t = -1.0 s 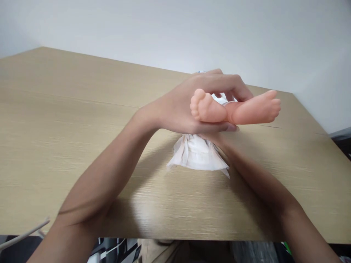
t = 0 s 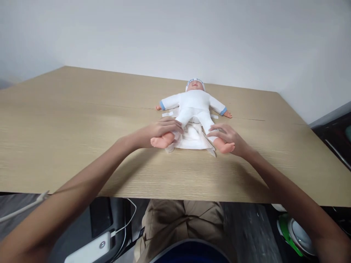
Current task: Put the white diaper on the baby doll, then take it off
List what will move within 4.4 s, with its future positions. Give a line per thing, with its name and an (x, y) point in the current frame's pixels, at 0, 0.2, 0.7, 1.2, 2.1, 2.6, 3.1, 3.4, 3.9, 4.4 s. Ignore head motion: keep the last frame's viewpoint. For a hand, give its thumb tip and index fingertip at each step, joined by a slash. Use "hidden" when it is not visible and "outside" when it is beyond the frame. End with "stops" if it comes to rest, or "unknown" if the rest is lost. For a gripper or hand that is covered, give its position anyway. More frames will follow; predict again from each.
baby doll in white outfit: (194, 107) (194, 108) (191, 118) stops
white diaper: (192, 134) (192, 134) (192, 134) (193, 119) (192, 113) (191, 120) (188, 121) (189, 121) (190, 132) (190, 132)
left hand: (175, 141)/(184, 138) (166, 145)/(183, 142) (179, 151)/(184, 138) (183, 110)/(182, 110) (188, 100)/(183, 106) (184, 106)/(181, 114) (179, 104)/(180, 107) (180, 104)/(184, 100) (210, 121)/(207, 117) (210, 124)/(207, 117)
right hand: (219, 140)/(207, 139) (219, 141)/(206, 143) (206, 153)/(202, 137) (210, 116)/(206, 118) (201, 106)/(203, 111) (215, 108)/(217, 106) (200, 121)/(191, 110) (203, 121)/(198, 110) (214, 127)/(216, 128) (211, 130)/(219, 133)

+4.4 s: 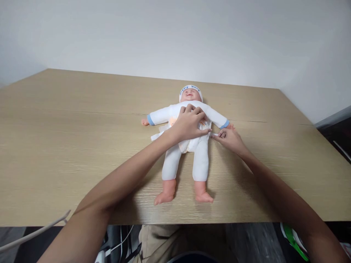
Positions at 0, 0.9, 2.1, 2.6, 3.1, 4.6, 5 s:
white diaper: (188, 140) (186, 140) (187, 133) (190, 135) (186, 138) (186, 134) (188, 134)
left hand: (210, 131)/(205, 123) (206, 131)/(206, 116) (164, 128)/(163, 124) (162, 135)/(155, 139) (158, 122)/(154, 134) (172, 122)/(171, 118) (180, 158)/(176, 160)
right hand: (210, 136)/(219, 139) (197, 117)/(208, 124) (209, 135)/(201, 118) (172, 122)/(169, 114) unknown

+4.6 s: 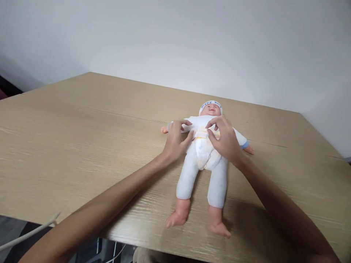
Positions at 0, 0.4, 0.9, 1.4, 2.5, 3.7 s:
left hand: (194, 134)/(192, 130) (198, 174)/(193, 175) (201, 165)/(191, 169) (200, 165)/(191, 168) (201, 163)/(198, 157) (198, 159)/(196, 160)
right hand: (209, 132)/(208, 132) (213, 188)/(212, 190) (211, 176)/(209, 171) (208, 180)/(209, 168) (213, 169)/(217, 172) (215, 169)/(219, 169)

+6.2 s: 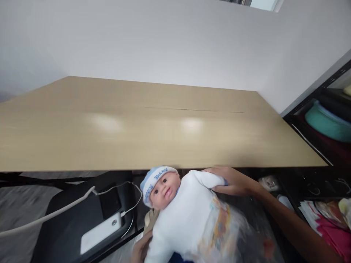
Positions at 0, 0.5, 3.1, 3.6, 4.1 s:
baby doll in white outfit: (200, 219) (197, 220) (194, 232) (188, 233) (189, 230)
white diaper: (222, 230) (212, 225) hidden hidden (198, 173)
right hand: (212, 187)/(199, 174) (212, 191)/(206, 195) unknown

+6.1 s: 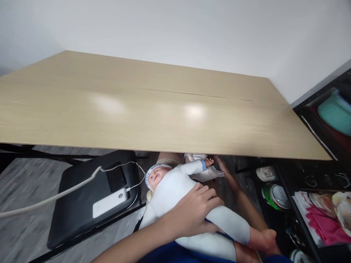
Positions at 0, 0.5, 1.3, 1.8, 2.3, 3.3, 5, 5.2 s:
baby doll in white outfit: (186, 205) (182, 208) (198, 204) (195, 136) (189, 103) (187, 85) (191, 88) (191, 88)
white diaper: hidden (195, 157) hidden hidden hidden hidden (199, 177) (204, 198)
left hand: (225, 235)/(222, 209) (214, 237)/(221, 210) (156, 185)/(157, 156) (172, 132)/(169, 124) (172, 102)/(166, 97) (166, 90)/(161, 85) unknown

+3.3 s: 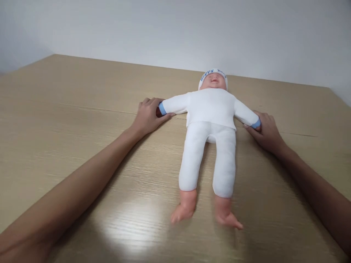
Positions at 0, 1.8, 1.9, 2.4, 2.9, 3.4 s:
baby doll in white outfit: (211, 123) (231, 160) stops
right hand: (244, 125)/(246, 113) outside outside outside outside outside/(196, 225)

